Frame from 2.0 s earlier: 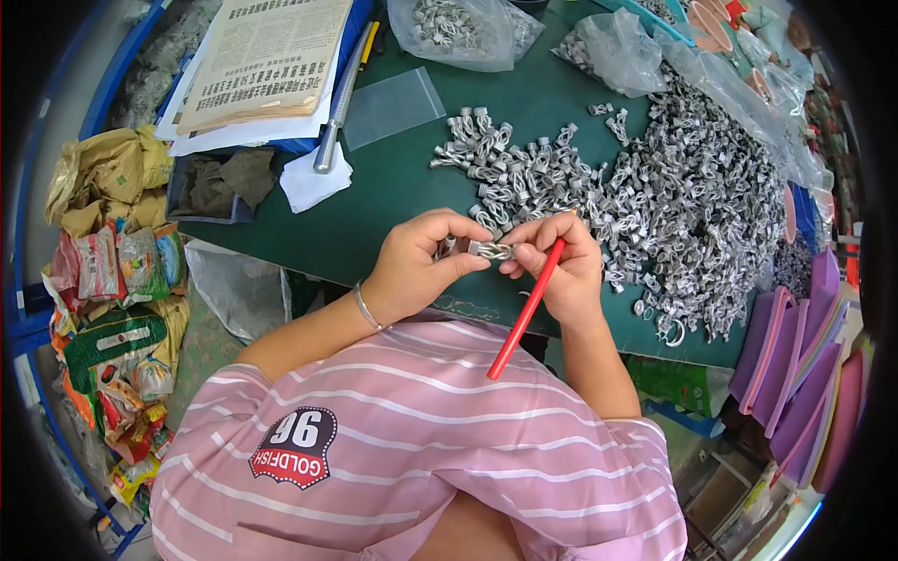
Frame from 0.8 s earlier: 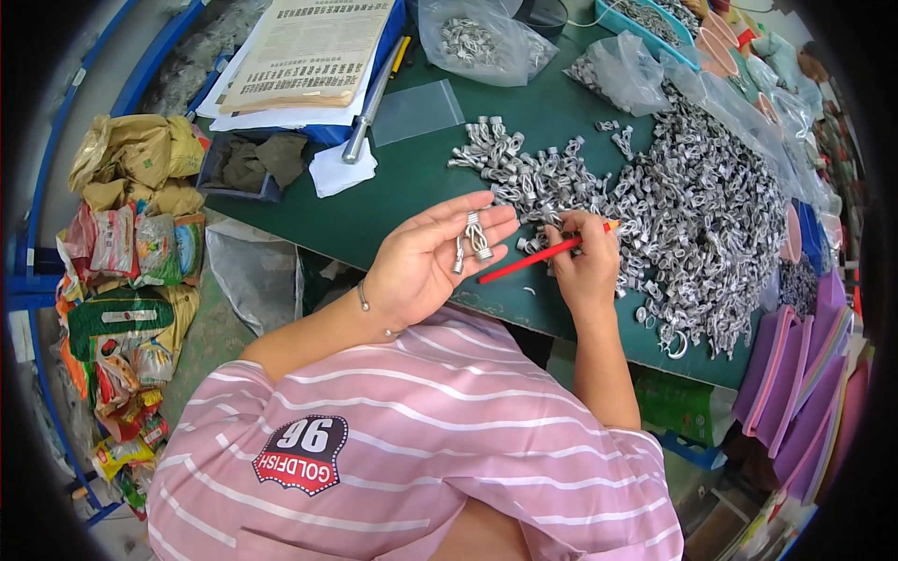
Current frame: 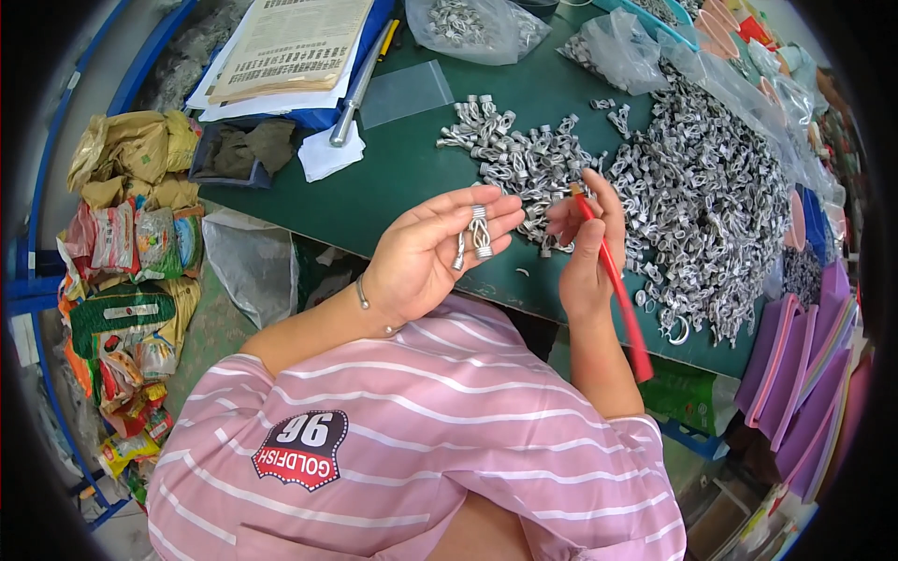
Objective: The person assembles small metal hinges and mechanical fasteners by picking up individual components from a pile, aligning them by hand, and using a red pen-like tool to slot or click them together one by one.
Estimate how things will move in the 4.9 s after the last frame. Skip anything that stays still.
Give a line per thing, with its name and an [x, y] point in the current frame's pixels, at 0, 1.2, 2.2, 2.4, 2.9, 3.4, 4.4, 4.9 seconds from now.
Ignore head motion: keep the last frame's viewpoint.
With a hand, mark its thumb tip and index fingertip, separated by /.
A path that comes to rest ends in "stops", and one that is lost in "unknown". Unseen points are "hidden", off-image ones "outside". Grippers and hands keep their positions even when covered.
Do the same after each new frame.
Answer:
red pencil: [615, 280] [628, 250] [525, 204] [579, 236] [555, 252] [548, 246] [574, 260] [538, 262]
silver metal fastener: [460, 250] [493, 241] hidden hidden hidden hidden hidden hidden
silver metal fastener: [480, 231] [509, 224] hidden hidden hidden hidden hidden hidden
silver metal fastener: hidden hidden hidden [520, 174] [525, 188] [456, 210] [472, 202] [457, 188]
left hand: [464, 206]/[498, 192] [508, 202]/[531, 187] [482, 157]/[490, 147] [499, 187]/[503, 156] [506, 195]/[515, 171] [479, 165]/[491, 174] [506, 222]/[503, 194] [483, 191]/[495, 187]
right hand: [586, 213]/[585, 178] [575, 212]/[574, 215] [545, 174]/[549, 165] [550, 175]/[566, 174] [537, 206]/[571, 202] [545, 184]/[560, 189] [537, 207]/[560, 209] [520, 218]/[565, 221]

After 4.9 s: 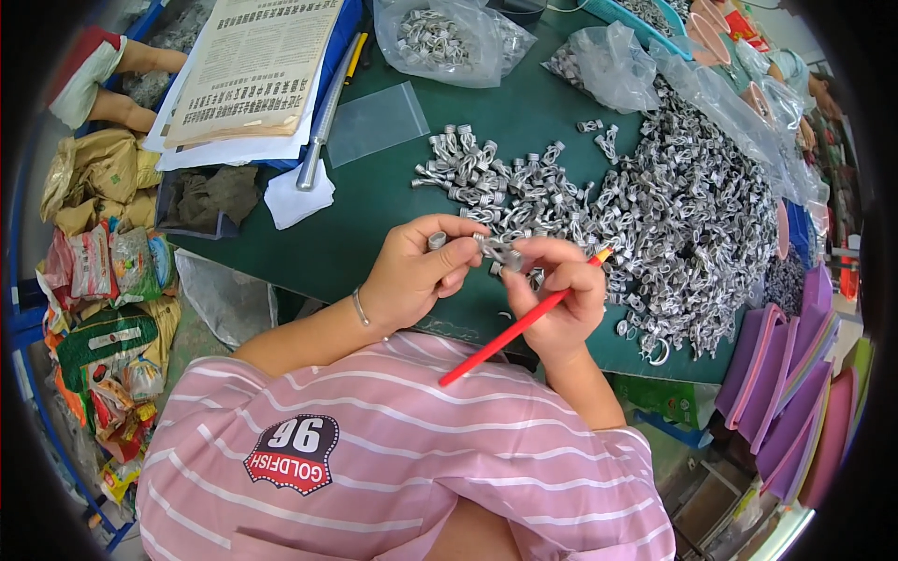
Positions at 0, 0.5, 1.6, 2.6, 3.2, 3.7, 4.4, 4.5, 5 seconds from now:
red pencil: [522, 323] [512, 218] [548, 313] [500, 237] [549, 290] [516, 317] [481, 249] [489, 268] [524, 311]
silver metal fastener: [498, 252] [454, 232] hidden hidden hidden hidden hidden hidden hidden
silver metal fastener: hidden hidden [506, 241] [241, 290] hidden hidden hidden hidden hidden
silver metal fastener: hidden hidden hidden hidden [492, 218] [495, 248] [407, 232] [414, 225] [429, 248]
silver metal fastener: hidden hidden hidden hidden hidden hidden hidden [469, 204] [478, 247]
left hand: [464, 246]/[476, 237] [438, 203]/[461, 197] [474, 232]/[477, 237] [224, 256]/[231, 259] [332, 238]/[331, 220] [474, 269]/[479, 241] [444, 235]/[436, 206] [449, 228]/[446, 200] [470, 258]/[473, 237]
right hand: [503, 275]/[551, 280] [516, 186]/[535, 180] [533, 249]/[555, 249] [510, 192]/[533, 197] [515, 222]/[544, 219] [508, 256]/[543, 256] [487, 212]/[503, 207] [485, 223]/[510, 221] [496, 251]/[528, 243]

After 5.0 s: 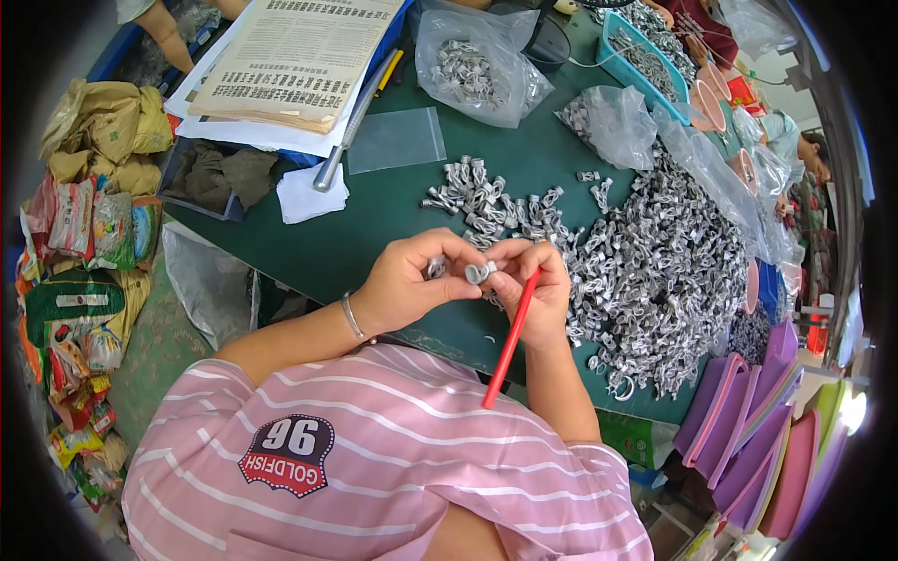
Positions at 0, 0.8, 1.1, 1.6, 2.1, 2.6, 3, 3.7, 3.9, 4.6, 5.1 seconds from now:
red pencil: [514, 335] [467, 279] [476, 279] [509, 319] [472, 336] [481, 255] [482, 257] [491, 316] [489, 332] [505, 295] [492, 328]
silver metal fastener: [436, 266] [409, 244] [432, 266] [423, 259] [426, 284] hidden hidden hidden hidden hidden hidden
silver metal fastener: hidden hidden hidden hidden hidden hidden hidden [486, 271] [484, 277] [428, 254] [434, 254]
left hand: [472, 280]/[479, 262] [435, 244]/[434, 243] [464, 284]/[461, 253] [461, 264]/[468, 245] [451, 246]/[468, 242] [206, 280]/[204, 278] [311, 243]/[291, 209] [470, 278]/[474, 257] [463, 269]/[474, 255] [456, 264]/[456, 242] [462, 262]/[471, 246]
right hand: [495, 278]/[524, 274] [481, 248]/[483, 241] [483, 247]/[496, 241] [496, 260]/[518, 260] [470, 290]/[512, 293] [502, 239]/[510, 226] [502, 238]/[507, 227] [491, 288]/[531, 287] [487, 300]/[531, 305] [499, 233]/[521, 244] [489, 283]/[531, 284]

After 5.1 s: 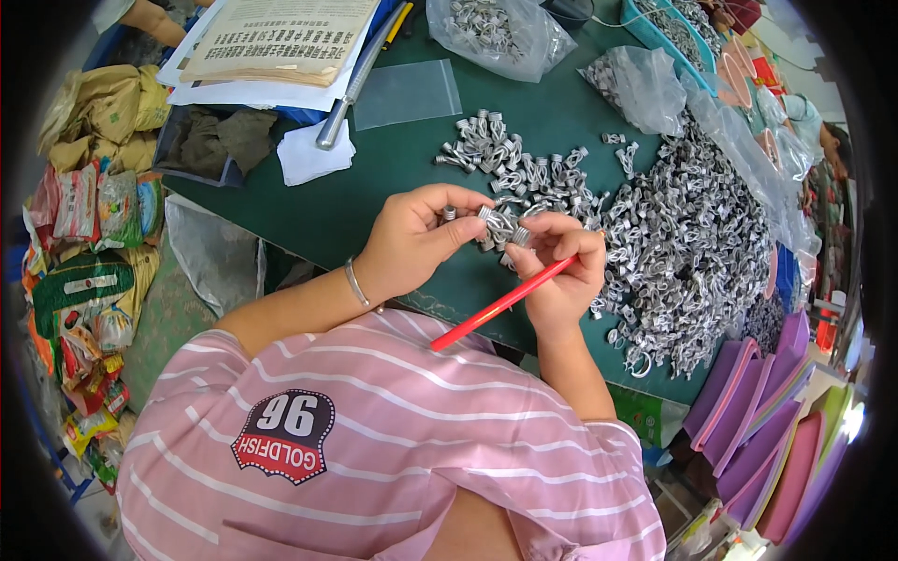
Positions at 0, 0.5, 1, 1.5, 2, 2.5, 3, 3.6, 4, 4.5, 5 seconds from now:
red pencil: [511, 297] [524, 279] [508, 251] [607, 299] [582, 294] [643, 307] [510, 258] [572, 285] [557, 302] [544, 283] [514, 232]
silver metal fastener: [449, 215] [439, 222] [422, 221] [428, 230] [431, 236] hidden hidden [446, 209] [449, 221] hidden hidden
silver metal fastener: [502, 226] [497, 226] [485, 217] [489, 221] [481, 233] [488, 163] hidden hidden hidden hidden hidden
silver metal fastener: hidden hidden hidden hidden hidden hidden hidden [500, 218] [509, 230] [440, 230] [440, 208]
left hand: [480, 225]/[490, 206] [472, 226]/[478, 219] [464, 230]/[462, 219] [468, 244]/[467, 224] [475, 248]/[470, 229] [480, 165]/[476, 159] [482, 138]/[486, 134] [478, 227]/[484, 202] [486, 240]/[493, 216] [460, 197]/[475, 200] [474, 218]/[472, 202]
right hand: [509, 248]/[555, 250] [536, 222]/[558, 237] [517, 218]/[528, 215] [572, 238]/[560, 227] [512, 234]/[523, 236] [639, 240]/[623, 223] [524, 210]/[525, 200] [536, 215]/[554, 217] [520, 245]/[558, 240] [524, 218]/[536, 222] [524, 200]/[527, 194]

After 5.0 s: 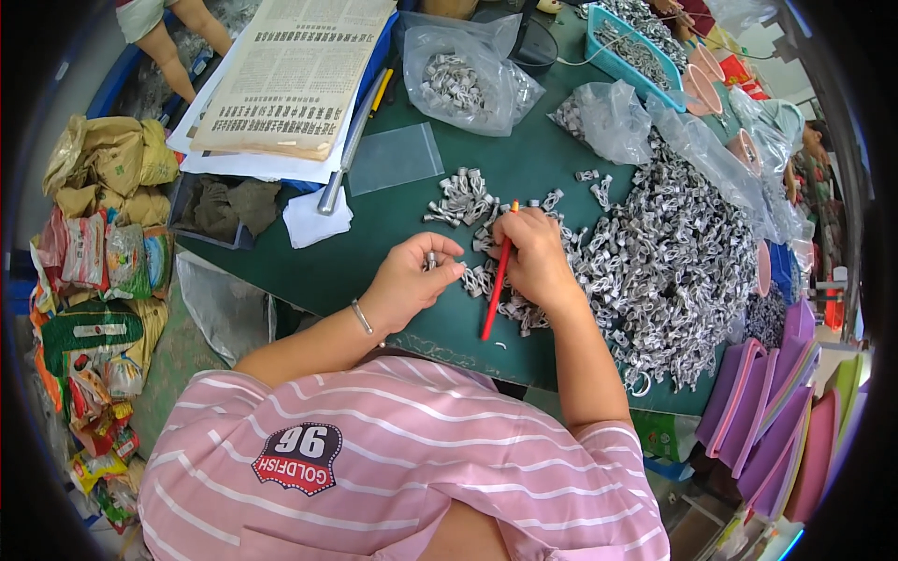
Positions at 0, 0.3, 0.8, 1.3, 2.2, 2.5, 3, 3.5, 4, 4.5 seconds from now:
red pencil: [500, 276] [513, 311] [514, 328] [489, 291] [540, 326] [519, 333] [510, 354] [475, 318] [491, 337] [525, 353]
silver metal fastener: hidden [471, 263] [487, 277] [488, 274] [437, 273] [439, 283] hidden hidden hidden hidden
silver metal fastener: hidden hidden hidden hidden [486, 275] [494, 278] [383, 305] hidden hidden hidden
left hand: [462, 268]/[459, 253] [469, 275]/[468, 256] [463, 272]/[478, 258] [461, 272]/[473, 263] [472, 282]/[475, 263] [474, 292]/[480, 272] [377, 268]/[399, 268] [220, 301]/[215, 299] [463, 293]/[466, 281] [468, 307]/[470, 286]
right hand: [507, 246]/[508, 241] [486, 269]/[509, 262] [487, 294]/[533, 288] [502, 256]/[515, 252] [511, 270]/[534, 273] [504, 288]/[538, 288] [490, 291]/[524, 297] [481, 291]/[485, 284] [479, 292]/[504, 293] [490, 309]/[519, 304]

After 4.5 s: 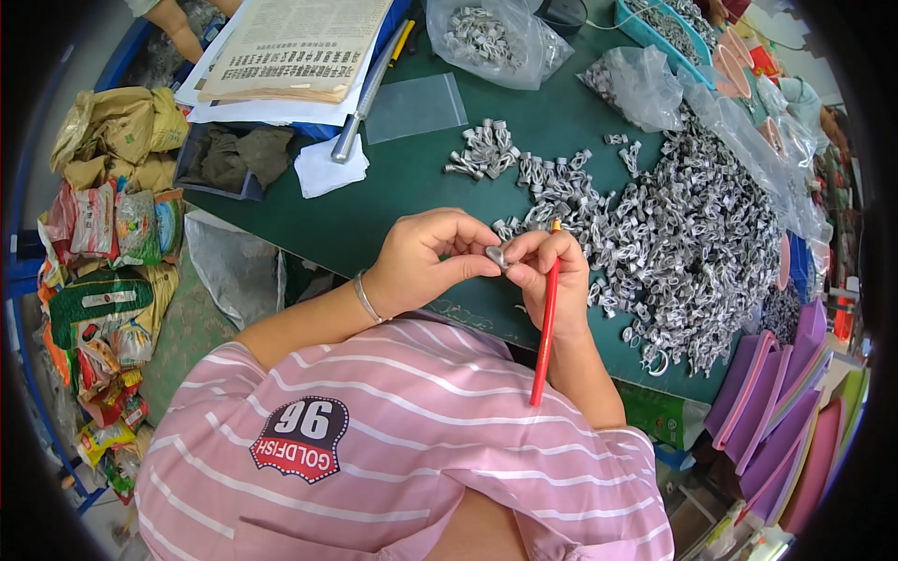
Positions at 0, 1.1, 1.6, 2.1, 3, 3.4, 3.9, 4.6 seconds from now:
red pencil: [547, 317] [491, 256] [490, 263] [529, 296] [494, 248] [526, 292] [555, 273] [538, 262]
silver metal fastener: [497, 257] [440, 200] [429, 221] [432, 239] hidden hidden hidden hidden
silver metal fastener: hidden hidden [472, 225] [481, 243] [418, 239] [435, 226] hidden hidden
silver metal fastener: hidden hidden hidden hidden hidden [482, 226] [473, 228] [399, 239]
left hand: [490, 262]/[493, 240] [412, 196]/[429, 187] [460, 227]/[455, 213] [469, 253]/[471, 230] [431, 203]/[438, 201] [471, 235]/[472, 220] [449, 226]/[463, 212] [406, 197]/[421, 196]
right hand: [512, 267]/[543, 264] [497, 226]/[496, 219] [490, 232]/[501, 231] [504, 246]/[531, 243] [500, 223]/[519, 217] [502, 236]/[529, 240] [516, 215]/[545, 210] [536, 217]/[548, 215]

